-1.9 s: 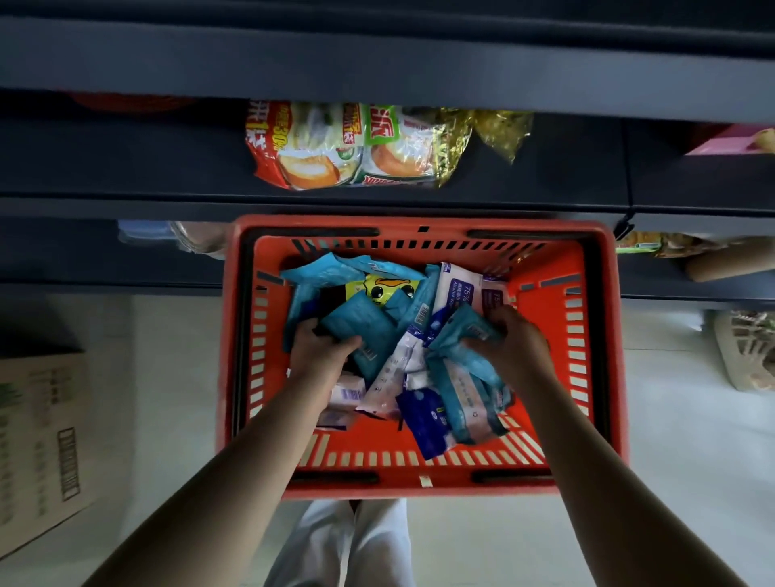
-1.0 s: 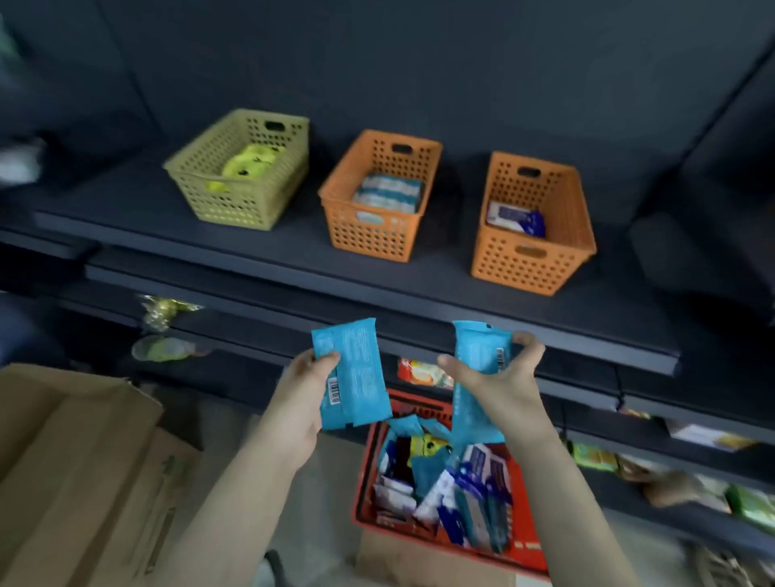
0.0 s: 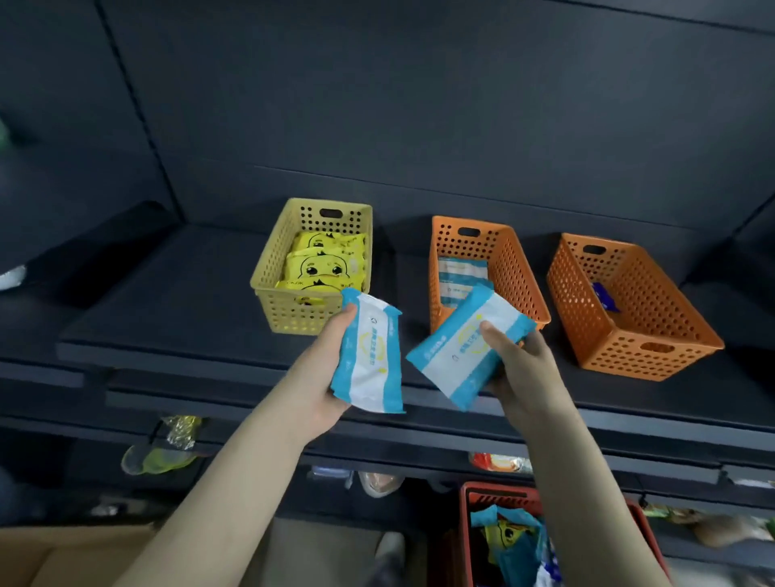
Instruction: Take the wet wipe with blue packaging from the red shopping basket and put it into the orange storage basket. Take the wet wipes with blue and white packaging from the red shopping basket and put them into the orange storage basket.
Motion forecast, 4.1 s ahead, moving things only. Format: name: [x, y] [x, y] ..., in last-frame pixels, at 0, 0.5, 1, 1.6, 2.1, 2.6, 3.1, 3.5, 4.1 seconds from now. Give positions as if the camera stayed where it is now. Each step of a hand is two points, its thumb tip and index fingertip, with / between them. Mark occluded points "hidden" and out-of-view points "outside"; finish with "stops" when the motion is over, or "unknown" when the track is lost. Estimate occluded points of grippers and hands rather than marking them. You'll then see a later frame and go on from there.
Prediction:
teal wet wipe pack: [369, 353] [407, 259] [412, 234] [422, 217] [476, 244] [462, 261] stops
teal wet wipe pack: [470, 346] [498, 237] [470, 259] [464, 258] hidden hidden hidden hidden hidden
left hand: [357, 308]/[378, 319] [396, 230]/[397, 217] [391, 200]/[386, 208] [399, 201]/[391, 208] [438, 233]/[438, 233] [437, 248]/[436, 235] [435, 244]/[425, 238] [425, 327]/[429, 299] outside
right hand: [482, 323]/[484, 315] [504, 239]/[523, 229] [472, 258]/[497, 238] [470, 238]/[471, 233] [486, 241]/[489, 237] [469, 284]/[470, 265] [469, 271]/[476, 254] [521, 354]/[540, 327] outside

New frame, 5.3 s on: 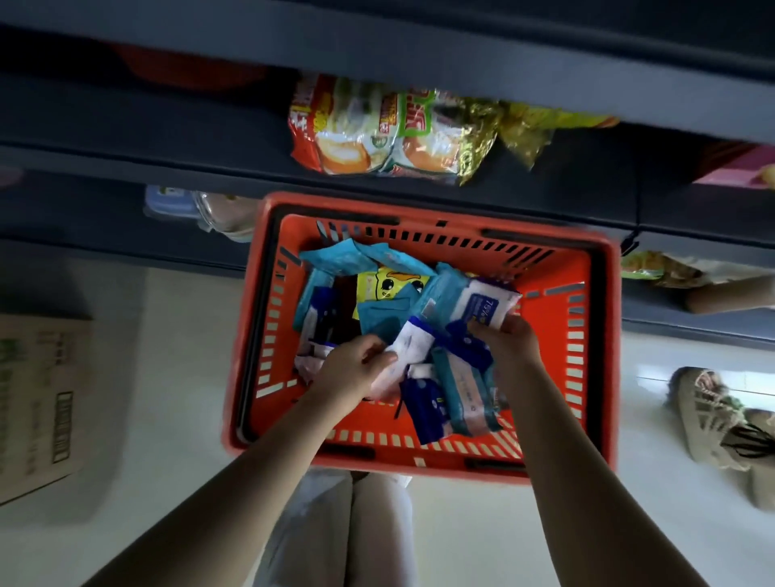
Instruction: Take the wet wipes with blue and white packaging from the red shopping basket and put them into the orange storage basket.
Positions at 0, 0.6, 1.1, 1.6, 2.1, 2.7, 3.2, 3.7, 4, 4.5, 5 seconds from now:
blue and white alcohol wipe pack: [478, 318] hidden hidden hidden hidden outside outside hidden hidden hidden hidden

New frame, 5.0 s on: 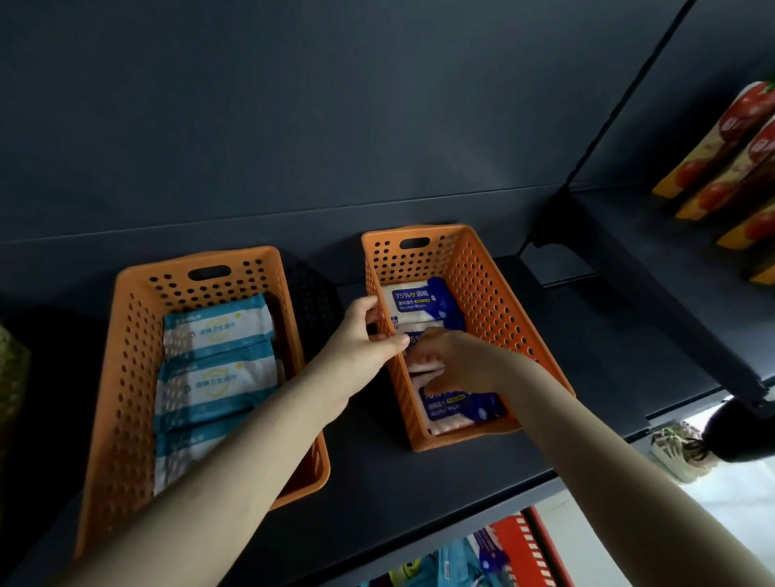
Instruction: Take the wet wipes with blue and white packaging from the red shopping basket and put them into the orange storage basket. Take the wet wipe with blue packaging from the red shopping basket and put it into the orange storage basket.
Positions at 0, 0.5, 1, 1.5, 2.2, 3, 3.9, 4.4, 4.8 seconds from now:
teal wet wipe pack: outside outside outside outside outside outside outside outside [229, 369]
left hand: [406, 334]/[384, 293] [405, 333]/[379, 293] outside/[317, 579] outside outside outside outside outside outside
right hand: [427, 387]/[400, 362] [440, 371]/[428, 348] outside/[507, 532] outside outside outside outside outside [256, 355]/[271, 340]

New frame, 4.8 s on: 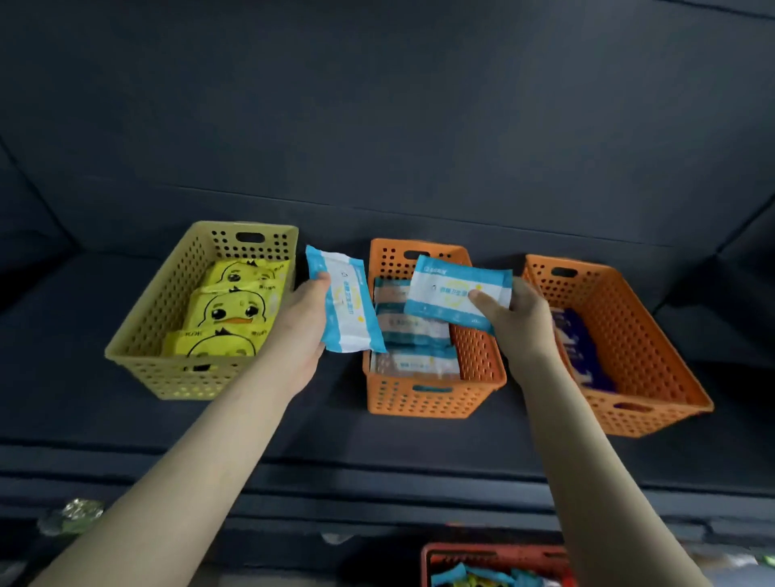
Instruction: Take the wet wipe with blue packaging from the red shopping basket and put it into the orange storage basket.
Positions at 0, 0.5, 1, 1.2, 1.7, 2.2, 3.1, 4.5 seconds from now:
teal wet wipe pack: [345, 301] [341, 259] [346, 261] [376, 256] [412, 318] stops
teal wet wipe pack: [458, 294] [409, 282] stops
left hand: [325, 271]/[338, 272] [322, 230]/[326, 227] [320, 226]/[317, 234] [350, 231]/[341, 241] [373, 277]/[375, 268] [371, 272]/[373, 265] outside outside
right hand: [474, 291]/[480, 288] [418, 275]/[434, 270] [420, 251]/[426, 263] [400, 255]/[397, 251] [423, 301]/[415, 293] [413, 320]/[407, 297] outside outside

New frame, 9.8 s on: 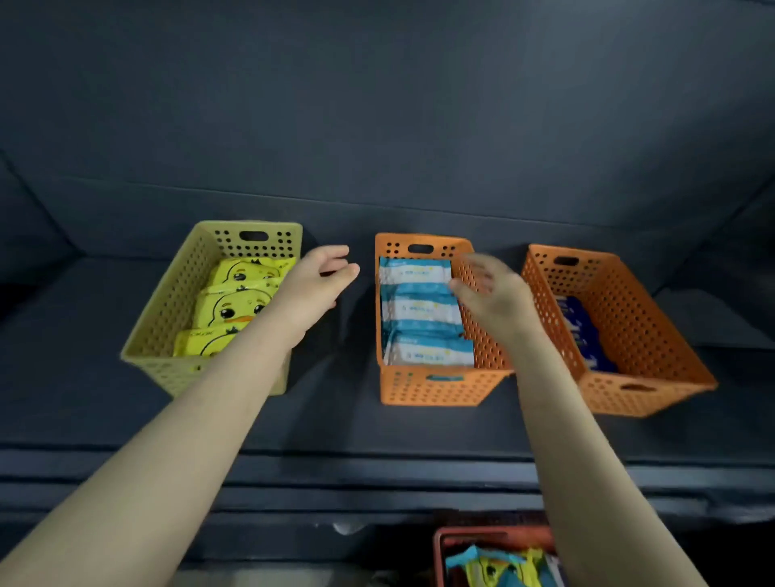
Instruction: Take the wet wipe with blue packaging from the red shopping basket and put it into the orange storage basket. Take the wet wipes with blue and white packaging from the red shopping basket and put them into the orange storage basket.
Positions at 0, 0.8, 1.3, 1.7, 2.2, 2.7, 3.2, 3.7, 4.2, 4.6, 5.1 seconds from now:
teal wet wipe pack: outside outside outside outside outside outside outside [484, 523] [498, 346] [544, 277] [544, 260]
blue and white alcohol wipe pack: hidden outside outside outside outside outside outside [636, 505] [635, 368] [631, 308] [592, 324]
left hand: [354, 262]/[350, 247] outside outside outside outside outside outside [472, 581]/[422, 457] [498, 342]/[479, 334] [518, 256]/[521, 280] [523, 228]/[524, 256]
right hand: [452, 280]/[464, 255] outside outside outside/[574, 581] outside outside outside [668, 542]/[664, 476] [669, 397]/[667, 384] [652, 306]/[653, 301] [610, 311]/[611, 302]

